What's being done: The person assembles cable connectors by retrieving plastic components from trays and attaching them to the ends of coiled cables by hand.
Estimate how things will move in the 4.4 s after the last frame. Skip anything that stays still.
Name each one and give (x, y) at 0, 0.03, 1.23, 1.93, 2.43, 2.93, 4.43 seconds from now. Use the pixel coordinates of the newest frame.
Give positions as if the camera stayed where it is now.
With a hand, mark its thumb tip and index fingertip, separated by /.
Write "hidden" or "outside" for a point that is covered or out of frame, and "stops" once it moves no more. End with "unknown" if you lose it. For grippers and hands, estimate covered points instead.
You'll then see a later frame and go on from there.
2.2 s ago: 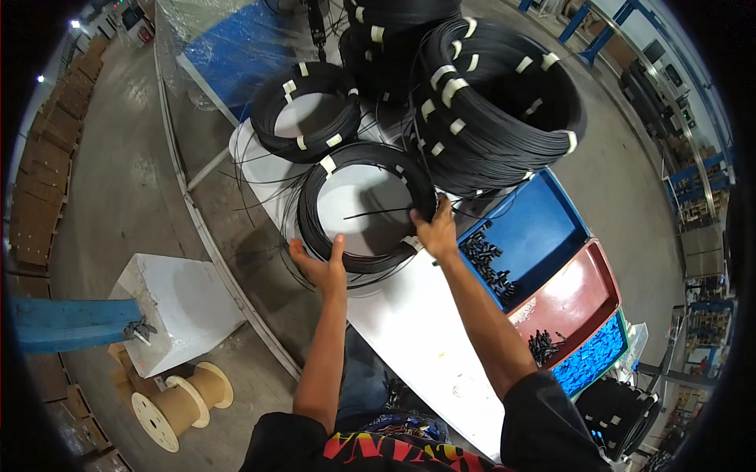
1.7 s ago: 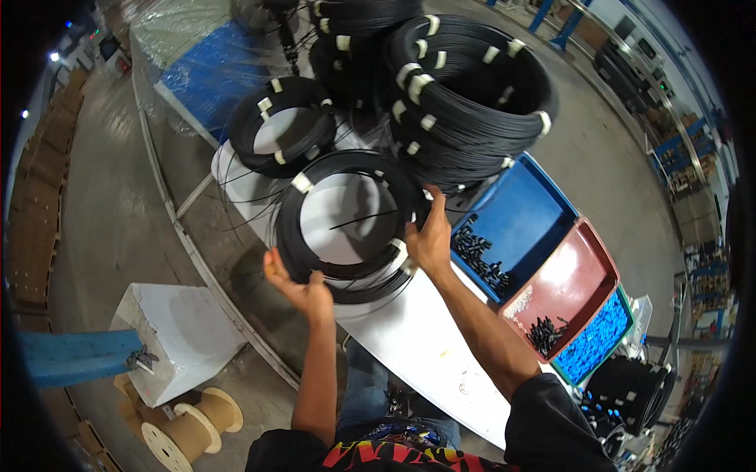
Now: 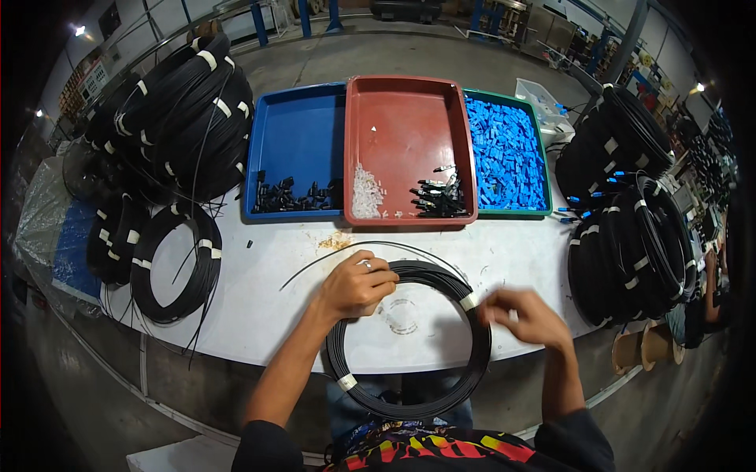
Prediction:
left hand: (382, 287)/(391, 287) (378, 283)/(387, 282) (312, 354)/(288, 343) (326, 336)/(324, 335) (290, 343)/(273, 329) (288, 344)/(265, 327) (378, 286)/(396, 264)
right hand: (485, 329)/(483, 322) (479, 305)/(479, 299) (419, 226)/(424, 227) (445, 213)/(446, 215) (456, 211)/(456, 213) (467, 207)/(467, 211) (370, 190)/(366, 186)

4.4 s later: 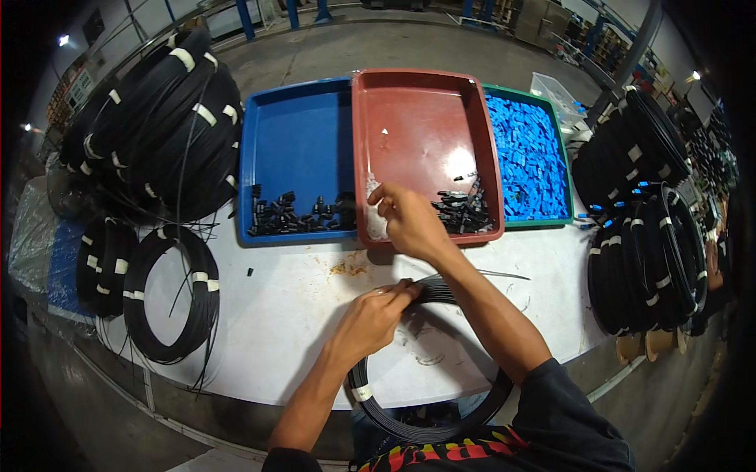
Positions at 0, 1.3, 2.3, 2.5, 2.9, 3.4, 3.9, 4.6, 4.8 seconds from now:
small black plastic caps: hidden hidden hidden hidden hidden hidden (330, 213) (417, 252) (421, 256)
left hand: (398, 311)/(417, 286) (289, 230)/(286, 219) (306, 212)/(312, 206) (305, 216)/(309, 206) (304, 214)/(307, 206) (322, 217)/(324, 206) (343, 216)/(339, 207) (421, 258)/(420, 247) (424, 261)/(422, 249)
right hand: (384, 205)/(379, 199) (418, 262)/(418, 257) (417, 264)/(416, 258) (417, 264)/(416, 259) (417, 263)/(416, 258) (417, 262)/(416, 257) (422, 258)/(424, 255) (456, 257)/(458, 254) (458, 257)/(459, 254)

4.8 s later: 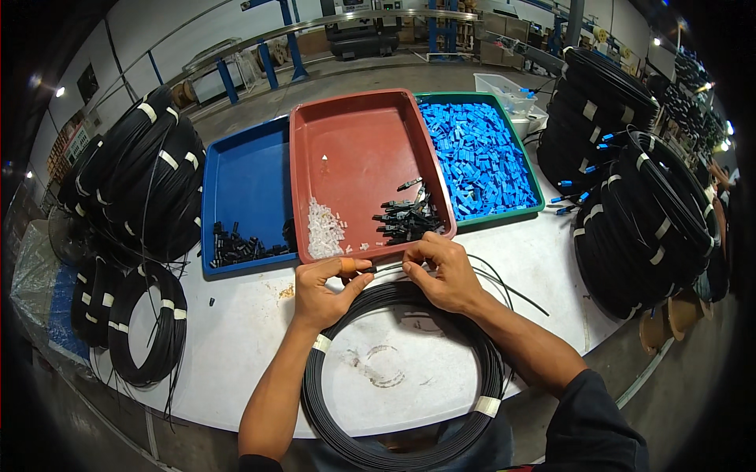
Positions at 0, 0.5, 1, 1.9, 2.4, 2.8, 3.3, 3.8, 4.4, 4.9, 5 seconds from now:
small black plastic caps: (366, 270) (358, 278) (360, 280) (382, 278) (383, 286) hidden hidden hidden hidden hidden hidden
left hand: (370, 275)/(366, 263) (375, 281)/(374, 268) (375, 284)/(373, 271) (374, 283)/(373, 277) (378, 293)/(373, 288) (366, 254)/(369, 240) (408, 236)/(424, 214) (408, 208)/(420, 196) (374, 237)/(384, 237) (339, 249)/(347, 236) (354, 245)/(361, 228)
right hand: (407, 266)/(410, 264) (404, 269)/(407, 265) (404, 272)/(406, 268) (397, 283)/(393, 269) (393, 290)/(387, 279) (395, 297)/(387, 287) (397, 308)/(393, 297) (400, 308)/(391, 294) (400, 309)/(393, 295) stops

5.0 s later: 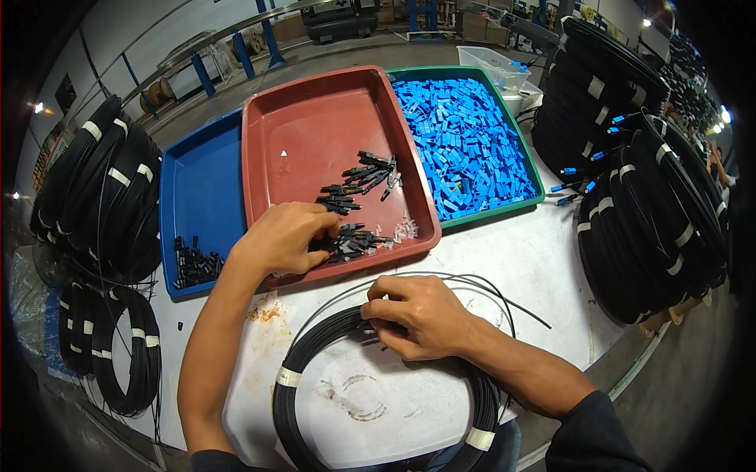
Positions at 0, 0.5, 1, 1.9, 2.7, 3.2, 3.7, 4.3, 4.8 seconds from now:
coil of black cable with white tape: (385, 395) (383, 396) (383, 395) (381, 394) (381, 398) (384, 406) stops
black connector bodies: hidden hidden hidden hidden (305, 222) (307, 251) (333, 292) (342, 298) (349, 303)
left hand: (321, 255)/(328, 235) (330, 181)/(322, 155) (341, 267)/(345, 261) (289, 234)/(298, 220) (297, 230)/(311, 207) (314, 256)/(303, 231) (335, 298)/(333, 281) (339, 305)/(343, 289) (341, 308)/(350, 292)
right hand: (380, 331)/(371, 316) (377, 332)/(369, 316) (378, 333)/(369, 317) (382, 332)/(372, 317) (382, 327)/(374, 315) (376, 311)/(368, 303) (379, 285)/(372, 277) (377, 298)/(372, 290) (373, 302)/(380, 295)

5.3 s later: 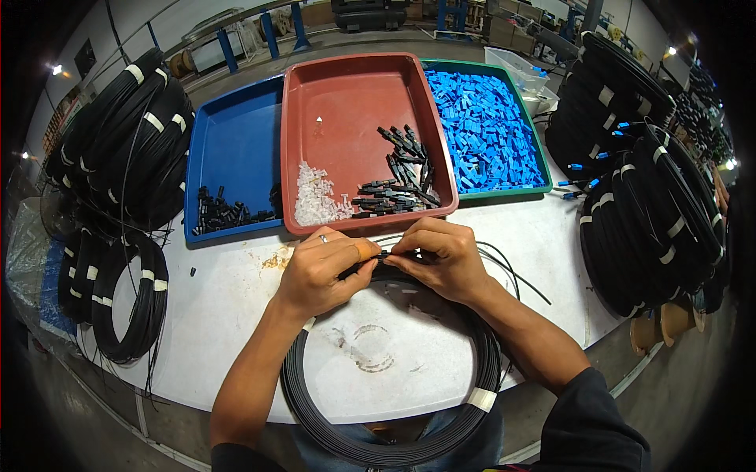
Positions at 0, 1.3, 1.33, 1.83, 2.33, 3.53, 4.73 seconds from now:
coil of black cable with white tape: (390, 365) (391, 364) (392, 364) (351, 367) (288, 385) (390, 363) (392, 363)
left hand: (372, 261)/(376, 250) (375, 265)/(371, 256) (374, 265)/(370, 255) (379, 262)/(374, 252) (388, 264)/(382, 250) (378, 266)/(373, 252) (376, 265)/(374, 252)
right hand: (390, 260)/(396, 252) (389, 268)/(391, 254) (390, 269)/(391, 253) (405, 259)/(404, 247) (406, 258)/(405, 250) (400, 261)/(399, 249) (397, 265)/(392, 252)

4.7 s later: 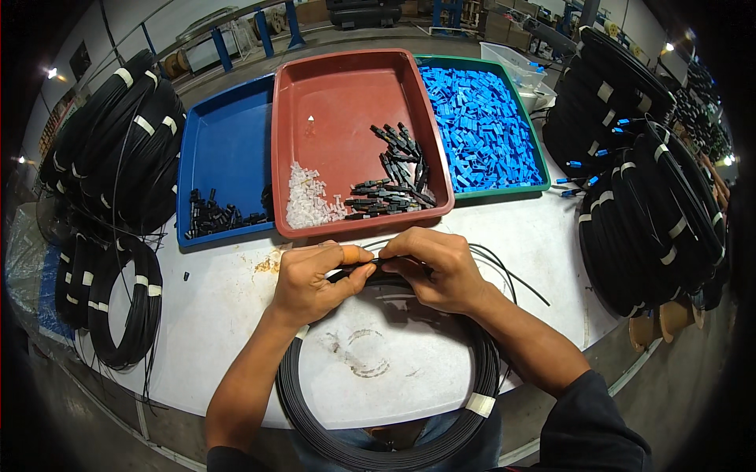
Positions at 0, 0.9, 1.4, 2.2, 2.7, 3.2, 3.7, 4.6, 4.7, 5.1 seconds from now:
black connector bodies: (361, 265) (366, 266) (366, 266) (370, 268) (369, 273) (384, 274) (385, 271) (379, 266) stops
left hand: (370, 269)/(367, 256) (371, 271)/(368, 258) (373, 271)/(367, 260) (375, 277)/(369, 266) (378, 280)/(374, 265) (386, 284)/(381, 258) (373, 276)/(375, 269) stops
right hand: (392, 269)/(385, 256) (397, 268)/(391, 258) (395, 265)/(394, 259) (398, 267)/(399, 258) (398, 277)/(402, 272) (401, 272)/(403, 267) (400, 273)/(402, 264) (398, 271)/(395, 256) stops

